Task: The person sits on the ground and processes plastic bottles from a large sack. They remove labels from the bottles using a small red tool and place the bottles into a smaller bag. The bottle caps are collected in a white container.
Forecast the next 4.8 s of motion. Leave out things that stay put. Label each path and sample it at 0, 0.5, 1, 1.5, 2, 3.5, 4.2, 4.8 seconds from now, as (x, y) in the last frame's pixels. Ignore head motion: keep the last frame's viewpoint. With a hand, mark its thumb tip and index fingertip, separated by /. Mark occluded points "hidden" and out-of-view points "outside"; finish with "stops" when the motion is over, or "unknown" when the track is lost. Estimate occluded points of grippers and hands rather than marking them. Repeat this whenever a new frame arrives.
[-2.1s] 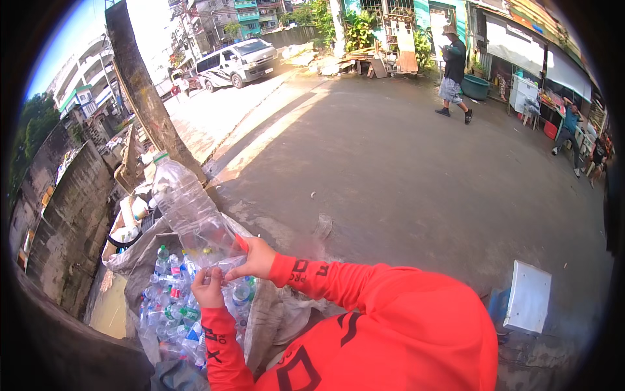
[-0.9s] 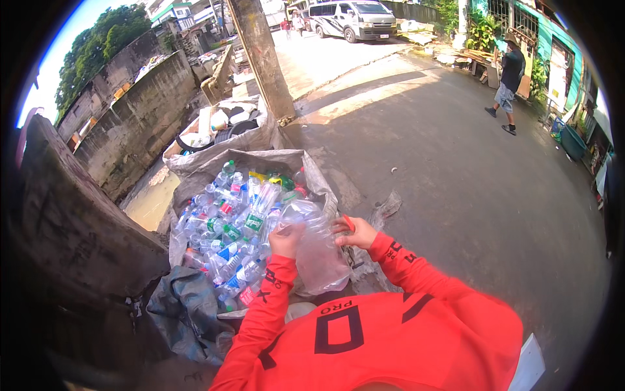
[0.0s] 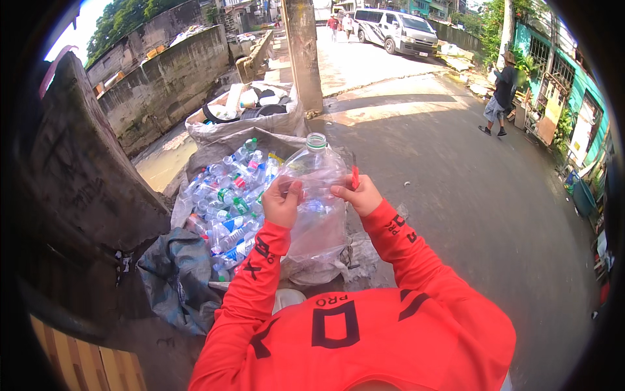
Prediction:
clear bottle with green neck ring: (315, 207) (309, 191) (318, 165) (313, 141) (285, 244) hidden hidden hidden
small red cutter: (354, 177) (344, 170) (353, 139) (340, 172) (314, 237) (224, 286) hidden hidden
clear Lightwater bottle: (232, 226) (232, 226) (232, 226) (232, 226) (232, 226) (232, 226) (232, 226) (225, 241)
grey woven bag with blue stripes: (179, 279) (179, 279) (179, 279) (179, 279) (179, 279) (159, 277) (159, 268) (159, 268)
left hand: (300, 183)/(298, 182) (299, 181)/(298, 176) (295, 195)/(283, 167) (299, 191)/(283, 174) (287, 266)/(292, 274) (170, 368)/(165, 370) (208, 354)/(192, 351) (193, 340)/(183, 334)
right hand: (333, 188)/(332, 188) (326, 187)/(324, 188) (335, 151)/(331, 154) (318, 191)/(320, 177) (308, 259)/(305, 253) (218, 296)/(224, 293) (257, 252)/(253, 245) (253, 253)/(252, 239)

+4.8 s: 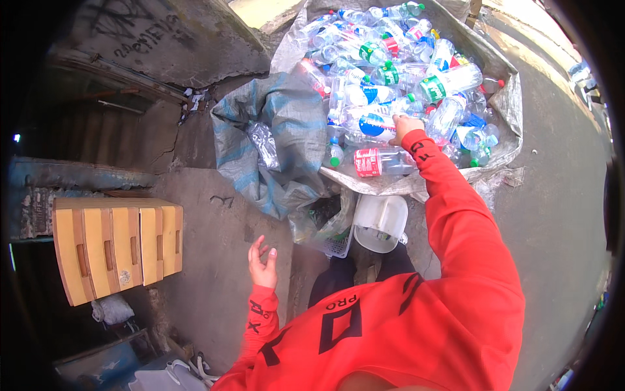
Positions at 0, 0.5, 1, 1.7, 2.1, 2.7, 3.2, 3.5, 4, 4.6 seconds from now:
small red cutter: hidden hidden hidden hidden hidden hidden hidden (518, 336) (524, 361) (503, 360)
clear Lightwater bottle: (376, 123) (409, 331) (482, 293) (526, 357) (512, 283) (471, 314) (466, 326) (459, 348) (461, 368) (452, 358)
light blue bottle cap: hidden (302, 338) (396, 366) (523, 364) (570, 288) (537, 247) (529, 265) (516, 305) (505, 345) (496, 334)
blue and white Lightwater label: (372, 123) (409, 370) (495, 343) outside (500, 325) (466, 345) (458, 356) (446, 383) outside outside
left hand: (276, 250)/(262, 236) (304, 346)/(324, 334) (468, 265)/(431, 233) unknown
right hand: (393, 144)/(398, 125) (450, 344)/(431, 301) (475, 333)/(521, 301) (509, 351)/(549, 355) (478, 328)/(505, 292) (464, 345)/(457, 294) (460, 338)/(443, 302) (521, 338)/(511, 325) (507, 376)/(522, 362) (490, 371)/(509, 366)

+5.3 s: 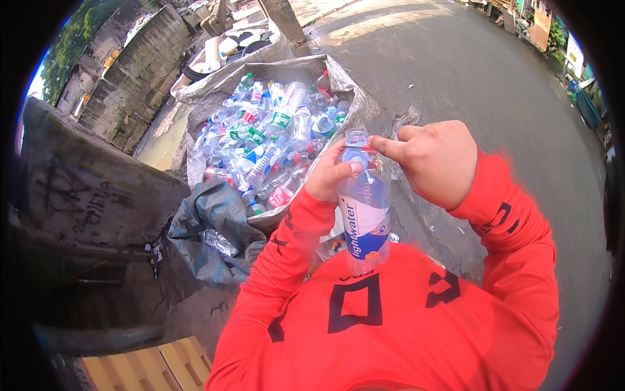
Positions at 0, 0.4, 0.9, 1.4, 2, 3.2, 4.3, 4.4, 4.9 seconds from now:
small red cutter: (372, 148) (385, 146) (399, 144) (369, 185) (406, 156) (303, 137) (309, 186) (313, 185) (357, 141)
clear Lightwater bottle: (364, 207) (367, 205) (358, 203) (343, 203) (393, 175) (274, 144) (172, 154) (175, 148) (183, 129)
light blue bottle cap: (354, 159) (364, 160) (345, 166) (311, 194) (335, 255) hidden hidden hidden hidden
blue and white Lightwater label: (365, 228) (368, 225) (361, 224) (349, 221) (393, 181) (293, 163) (186, 160) (188, 155) (193, 137)
left hand: (354, 167)/(367, 144) (365, 164)/(374, 143) (344, 177)/(345, 138) (311, 196)/(289, 180) (331, 258)/(331, 259) (289, 171)/(255, 137) (163, 195)/(164, 148) (161, 191)/(166, 142) (166, 160)/(179, 117)
right hand: (406, 155)/(378, 142) (390, 159)/(382, 145) (395, 169)/(389, 133) (356, 207)/(346, 170) (396, 171)/(401, 154) (322, 159)/(301, 121) (334, 207)/(303, 177) (337, 206)/(307, 175) (363, 161)/(358, 135)

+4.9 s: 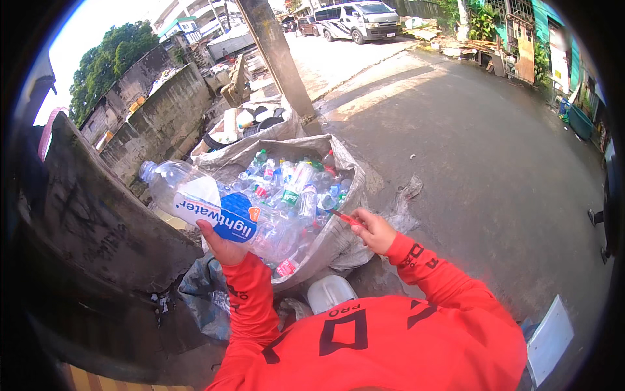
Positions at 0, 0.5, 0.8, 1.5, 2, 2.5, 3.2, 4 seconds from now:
small red cutter: (348, 219) (332, 239) (340, 233) (355, 237) (402, 196) (425, 192) (430, 200) (382, 247)
clear Lightwater bottle: (210, 203) (276, 213) (282, 214) (301, 204) (358, 224) (356, 225) (390, 244) (365, 282)
blue and white Lightwater label: (217, 210) (277, 219) (281, 217) (302, 196) (324, 239) (310, 218) (255, 337) (296, 329)
left hand: (196, 224)/(207, 193) (249, 224)/(269, 200) (255, 220)/(277, 198) (277, 231)/(295, 219) (331, 261)/(314, 217) (276, 222)/(286, 221) (242, 351)/(240, 346) (291, 338)/(285, 330)
right hand: (352, 235)/(348, 214) (326, 252)/(325, 221) (330, 260)/(332, 220) (332, 262)/(336, 223) (385, 211)/(386, 186) (409, 202)/(402, 186) (417, 211)/(414, 204) (376, 256)/(374, 250)

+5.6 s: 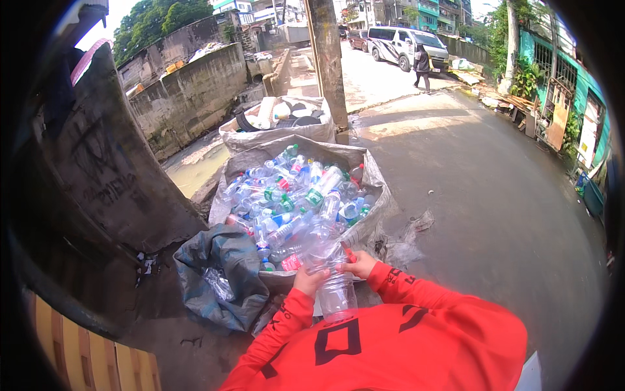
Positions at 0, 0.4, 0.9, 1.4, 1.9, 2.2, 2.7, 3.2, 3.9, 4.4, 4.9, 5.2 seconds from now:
small red cutter: (350, 254) (353, 249) (350, 245) (358, 227) (371, 221) (366, 219) (362, 218) (349, 227) (330, 240) (277, 290) (203, 249) (218, 263)
clear Lightwater bottle: (327, 269) (333, 267) (324, 243) (325, 206) (341, 205) (342, 187) (337, 185) (318, 247) (328, 263) (292, 305) (220, 265) (219, 281)
left hand: (326, 271)/(321, 261) (333, 270)/(334, 268) (328, 252)/(328, 248) (333, 238)/(334, 237) (351, 246)/(337, 229) (336, 220)/(335, 224) (324, 199)/(327, 207) (301, 220)/(310, 224) (307, 237)/(295, 238) (234, 293)/(254, 298) (155, 361)/(153, 354) (169, 382)/(165, 382)
right hand: (336, 266)/(338, 265) (338, 259)/(341, 259) (336, 258)/(336, 254) (342, 240)/(344, 238) (352, 229)/(348, 227) (347, 222)/(349, 228) (340, 228)/(351, 217) (334, 271)/(340, 270) (314, 253)/(318, 252) (271, 300)/(276, 295) (198, 262)/(208, 246) (211, 270)/(224, 268)

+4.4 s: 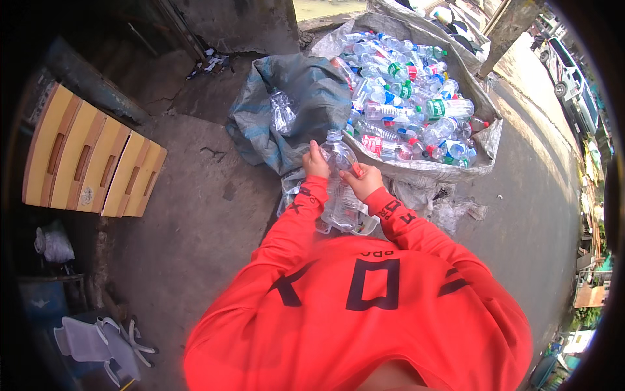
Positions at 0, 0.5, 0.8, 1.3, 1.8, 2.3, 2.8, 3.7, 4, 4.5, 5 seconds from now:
small red cutter: (356, 170) (301, 75) (306, 98) (389, 188) (414, 279) (448, 142) (455, 164) (465, 220) (472, 226) (475, 228) (452, 230)
clear Lightwater bottle: (339, 184) (296, 100) (282, 114) stops
Summit bottle with blue cap: (439, 131) (439, 131) (439, 131) (439, 131) (439, 131) (439, 131) (448, 125) (455, 169) (448, 179) (458, 195) (440, 187)
left hand: (309, 141)/(325, 159) (165, 178)/(165, 166) (165, 203)/(161, 199) (201, 164)/(193, 154) (272, 136)/(268, 118) (343, 164)/(338, 149) (375, 180)/(370, 163) (437, 213)/(433, 179) (429, 214)/(429, 186) (435, 232)/(433, 200) (425, 226)/(418, 192)
right hand: (344, 176)/(350, 173) (286, 84)/(307, 75) (294, 101)/(306, 106) (378, 191)/(386, 195) (411, 274)/(409, 281) (437, 136)/(449, 147) (443, 138)/(438, 140) (467, 223)/(463, 215) (476, 226)/(478, 213) (471, 232)/(482, 224) (448, 238)/(457, 228)

